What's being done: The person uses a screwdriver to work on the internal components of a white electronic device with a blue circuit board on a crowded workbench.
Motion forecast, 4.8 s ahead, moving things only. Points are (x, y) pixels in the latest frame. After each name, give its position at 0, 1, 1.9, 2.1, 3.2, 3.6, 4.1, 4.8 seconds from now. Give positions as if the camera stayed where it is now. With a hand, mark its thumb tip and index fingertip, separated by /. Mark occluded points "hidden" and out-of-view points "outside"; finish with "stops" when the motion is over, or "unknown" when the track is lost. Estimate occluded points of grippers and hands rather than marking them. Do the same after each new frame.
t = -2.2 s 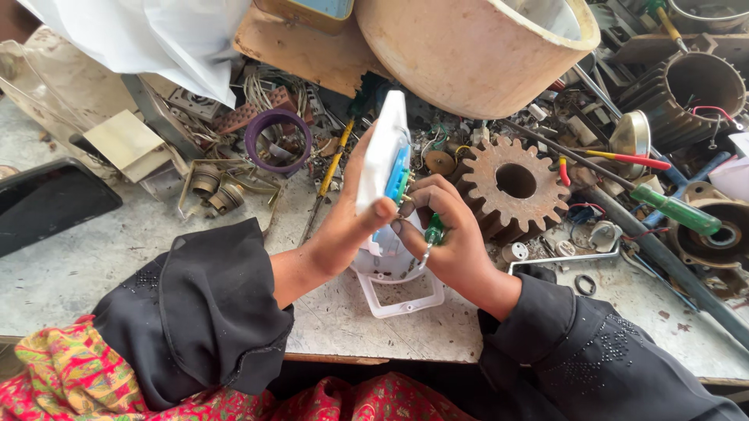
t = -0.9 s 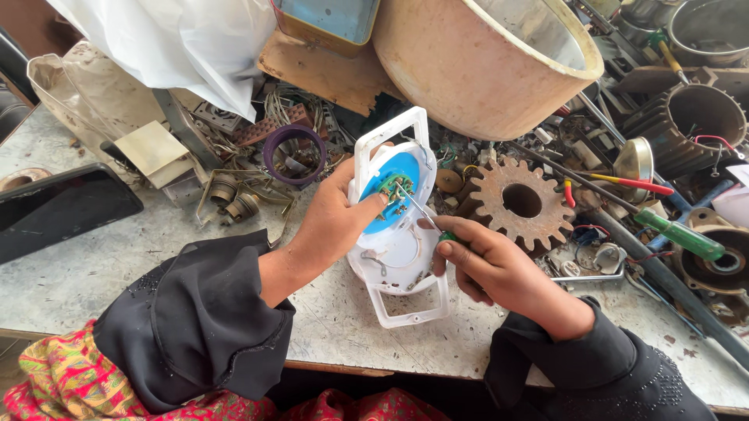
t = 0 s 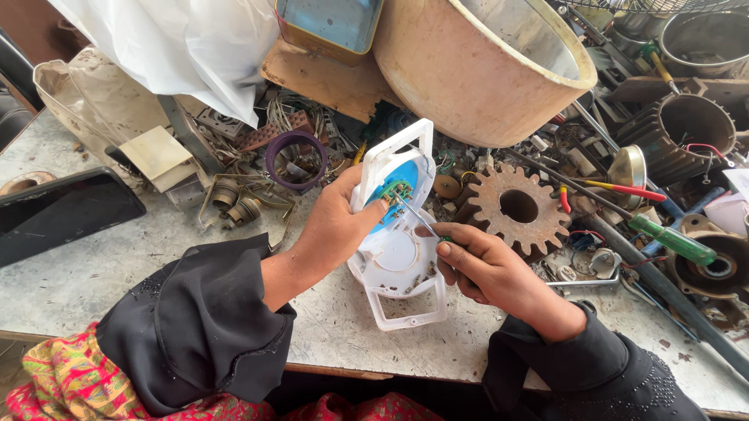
small green-handled screwdriver: (435, 234) (445, 231) (445, 223) (449, 231) (443, 231) (456, 221) (452, 210) (443, 234)
white plastic ring cover with handle: (397, 184) (400, 180) (404, 180) (403, 181) (406, 176) (412, 167) (386, 184) (394, 184)
left hand: (386, 205)/(391, 176) (390, 208)/(392, 165) (388, 212)/(396, 162) (387, 213)/(394, 165) (382, 215)/(390, 158) (387, 209)/(397, 150) (377, 213)/(376, 187) (380, 209)/(385, 166)
right hand: (445, 247)/(420, 234) (448, 248)/(439, 215) (452, 240)/(434, 212) (450, 245)/(437, 217) (444, 251)/(434, 224) (450, 237)/(455, 203) (465, 241)/(457, 210) (454, 252)/(446, 240)

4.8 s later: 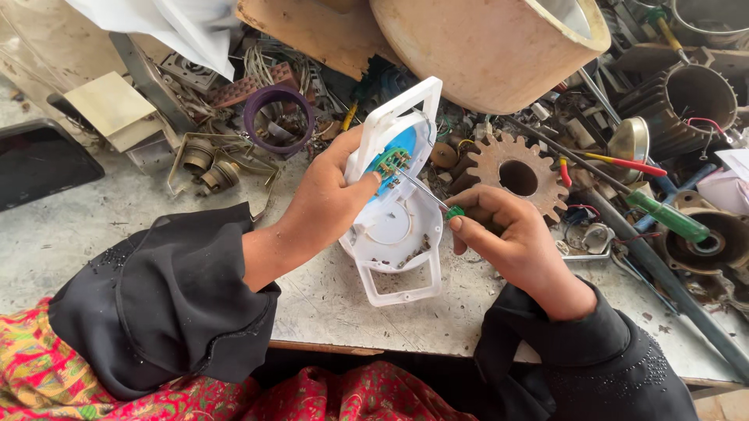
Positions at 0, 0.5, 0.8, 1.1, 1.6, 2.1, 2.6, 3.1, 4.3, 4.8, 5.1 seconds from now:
small green-handled screwdriver: (445, 206) (444, 203) (447, 203) (447, 201) (438, 195) (444, 199) (440, 180) (456, 202) (448, 200) (453, 190) (456, 189)
white plastic ring cover with handle: (394, 150) (397, 147) (398, 147) (397, 145) (369, 149) (368, 159) (373, 155) (397, 145) stops
blue plastic disc: (392, 160) (394, 158) (396, 157) (395, 155) (375, 157) (367, 162) (375, 162) (396, 160) stops
green terminal board: (391, 164) (393, 163) (395, 161) (394, 159) (378, 156) (374, 164) (382, 163) (396, 160) stops
left hand: (379, 177)/(386, 129) (380, 177)/(387, 130) (380, 177)/(387, 129) (377, 175)/(385, 128) (361, 175)/(360, 128) (359, 180)/(363, 132) (369, 177)/(381, 137) (382, 174)/(382, 137) (380, 178)/(380, 131) (380, 177)/(382, 126) (384, 176)/(387, 127)
right hand: (455, 224)/(446, 212) (455, 220)/(445, 209) (456, 219)/(446, 207) (455, 218)/(445, 205) (447, 216)/(438, 193) (451, 214)/(436, 195) (457, 214)/(446, 177) (458, 219)/(448, 195) (454, 214)/(438, 194) (459, 208)/(455, 184) (463, 207)/(460, 183)

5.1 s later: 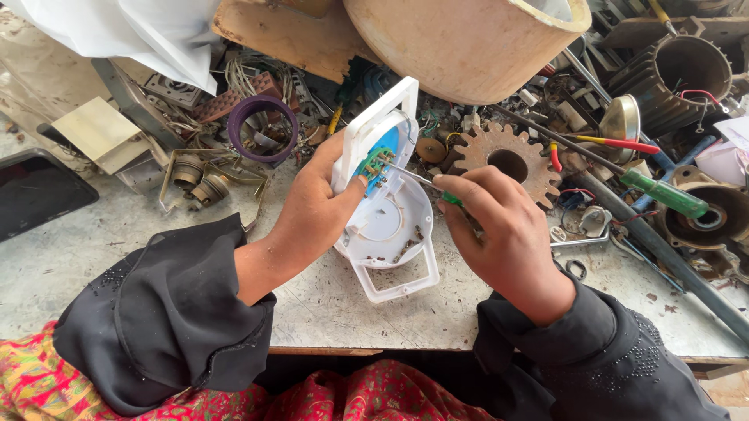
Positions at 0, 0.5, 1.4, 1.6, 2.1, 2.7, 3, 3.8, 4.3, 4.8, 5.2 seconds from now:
small green-handled screwdriver: (437, 188) (435, 190) (433, 239) (417, 243) (415, 242) (422, 233) (422, 238) (430, 239) (441, 219) (432, 218) (421, 212)
white plastic ring cover with handle: (377, 146) (374, 144) (409, 177) (412, 183) (412, 179) (410, 176) (409, 174) (391, 168) (380, 170) (378, 160) (382, 160)
blue plastic disc: (377, 159) (375, 160) (408, 192) (422, 189) (423, 184) (421, 181) (421, 180) (391, 179) (380, 176) (379, 180) (387, 193)
green terminal board: (377, 164) (375, 165) (405, 195) (412, 198) (406, 196) (407, 191) (407, 190) (393, 178) (387, 176) (386, 182) (396, 196)
left hand: (365, 181)/(364, 131) (362, 180)/(358, 129) (383, 212)/(405, 154) (387, 218)/(414, 160) (390, 216)/(416, 162) (390, 212)/(413, 163) (390, 209)/(410, 161) (376, 188)/(379, 156) (364, 178)/(371, 149) (372, 169)/(371, 133) (378, 173)/(381, 131)
right hand: (445, 206)/(439, 181) (446, 207)/(437, 182) (428, 216)/(428, 203) (422, 227)/(408, 205) (418, 214)/(409, 195) (414, 213)/(409, 195) (416, 216)/(405, 194) (415, 227)/(408, 206) (429, 205)/(428, 186) (424, 217)/(419, 175) (416, 216)/(417, 179)

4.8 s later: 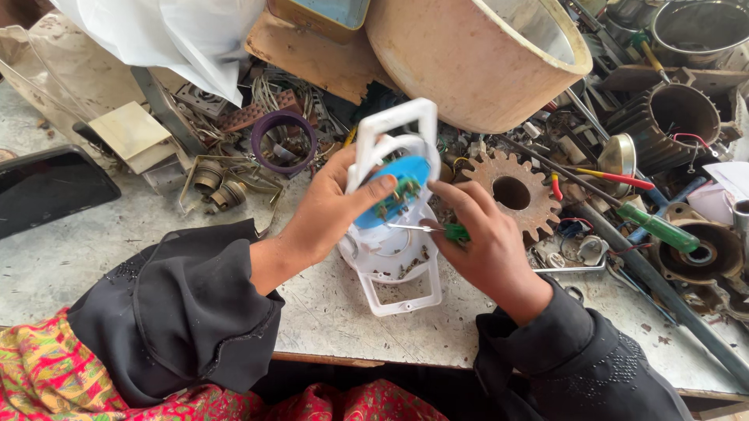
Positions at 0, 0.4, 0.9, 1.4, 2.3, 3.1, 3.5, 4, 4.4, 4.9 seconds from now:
small green-handled screwdriver: (440, 230) (430, 225) (453, 222) (465, 216) (469, 210) (473, 216) (451, 234) (454, 237) (431, 268) (443, 224)
white plastic ring cover with handle: (393, 173) (397, 173) (382, 161) (362, 135) (296, 125) stops
blue plastic disc: (392, 192) (399, 204) (414, 209) (420, 191) (424, 190) (394, 171) (404, 184) (398, 175) (367, 131) (379, 158)
green terminal board: (399, 194) (408, 207) (412, 205) (417, 203) (418, 193) (396, 170) (408, 182) (400, 183) (370, 139) (382, 150)
left hand: (387, 180)/(388, 149) (393, 184)/(397, 146) (368, 158)/(377, 126) (353, 140)/(360, 106) (292, 76)/(214, 33) (396, 182)/(383, 149) (405, 199)/(389, 164) (400, 193)/(378, 161) (380, 157)/(354, 128) (382, 159)/(363, 131)
right hand: (432, 230)/(430, 189) (425, 228)/(428, 193) (448, 227)/(443, 199) (443, 214)/(458, 204) (445, 212)/(445, 187) (449, 204)/(448, 182) (428, 222)/(433, 206) (438, 234)/(430, 213) (424, 257)/(406, 243) (426, 231)/(426, 204)

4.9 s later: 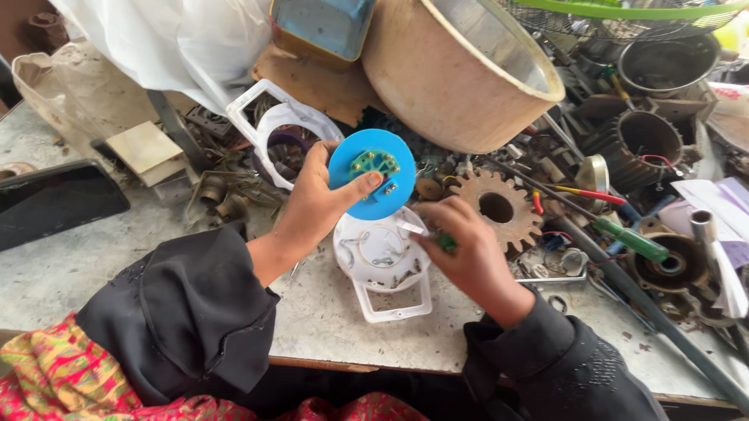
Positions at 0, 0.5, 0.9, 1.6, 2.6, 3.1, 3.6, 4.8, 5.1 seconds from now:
small green-handled screwdriver: (433, 235) (449, 223) (446, 230) (434, 252) (438, 246) (428, 231) (436, 225) (430, 213) (414, 201)
blue plastic disc: (372, 174) (372, 181) (398, 202) (409, 220) (386, 201) (396, 225) (385, 218) (387, 204) (377, 196)
green terminal board: (374, 167) (374, 175) (402, 196) (418, 214) (396, 201) (406, 228) (415, 223) (405, 194) (401, 185)
left hand: (374, 175)/(357, 150) (364, 177)/(353, 155) (387, 203)/(380, 176) (408, 237)/(400, 195) (375, 205)/(398, 166) (400, 263)/(414, 176) (386, 240)/(406, 175) (413, 261)/(396, 157) (388, 234)/(381, 162)
right hand: (417, 243)/(416, 216) (433, 230)/(436, 217) (425, 229)/(428, 209) (421, 236)/(424, 220) (416, 258)/(429, 224) (402, 259)/(416, 199) (414, 255)/(410, 198) (423, 225)/(423, 191) (417, 222)/(418, 195)

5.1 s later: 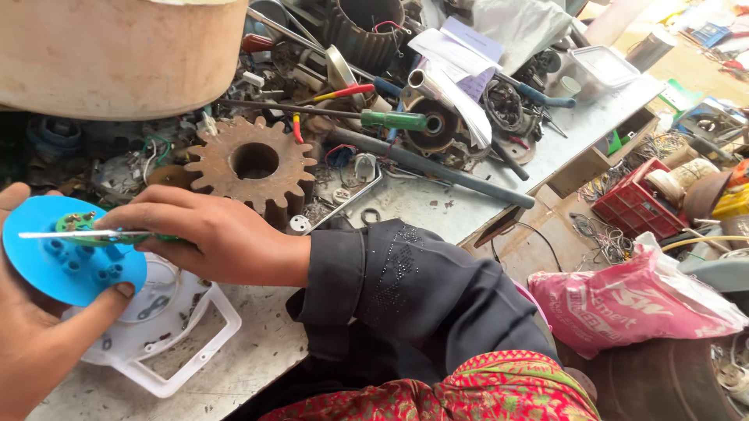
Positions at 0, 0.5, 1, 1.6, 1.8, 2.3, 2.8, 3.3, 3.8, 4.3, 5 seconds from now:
small green-handled screwdriver: (122, 236) (134, 249) (130, 245) (134, 247) (210, 228) (140, 285) (154, 282) (155, 257) (159, 250) (157, 242) (183, 212)
blue plastic disc: (73, 251) (108, 250) (127, 261) (113, 243) (142, 238) (67, 275) (77, 268) (60, 250) (82, 252) (126, 267) (41, 236)
green terminal board: (82, 227) (106, 232) (122, 240) (102, 233) (145, 229) (69, 258) (82, 253) (78, 237) (107, 254) (142, 277) (52, 239)
left hand: (129, 285)/(43, 204) (97, 267)/(72, 227) (103, 268)/(104, 237) (97, 271)/(69, 224) (148, 260)/(46, 181) (55, 308)/(60, 203) (69, 299)/(71, 195) (86, 288)/(45, 187) (83, 271)/(103, 223) (100, 275)/(124, 260) (19, 252)/(62, 208)
right hand: (149, 256)/(117, 228) (142, 267)/(123, 241) (147, 262)/(117, 232) (164, 257)/(136, 234) (202, 238)/(178, 219) (118, 292)/(105, 273) (135, 290)/(115, 274) (138, 271)/(108, 245) (144, 274)/(124, 226) (156, 260)/(143, 238) (174, 232)/(141, 200)

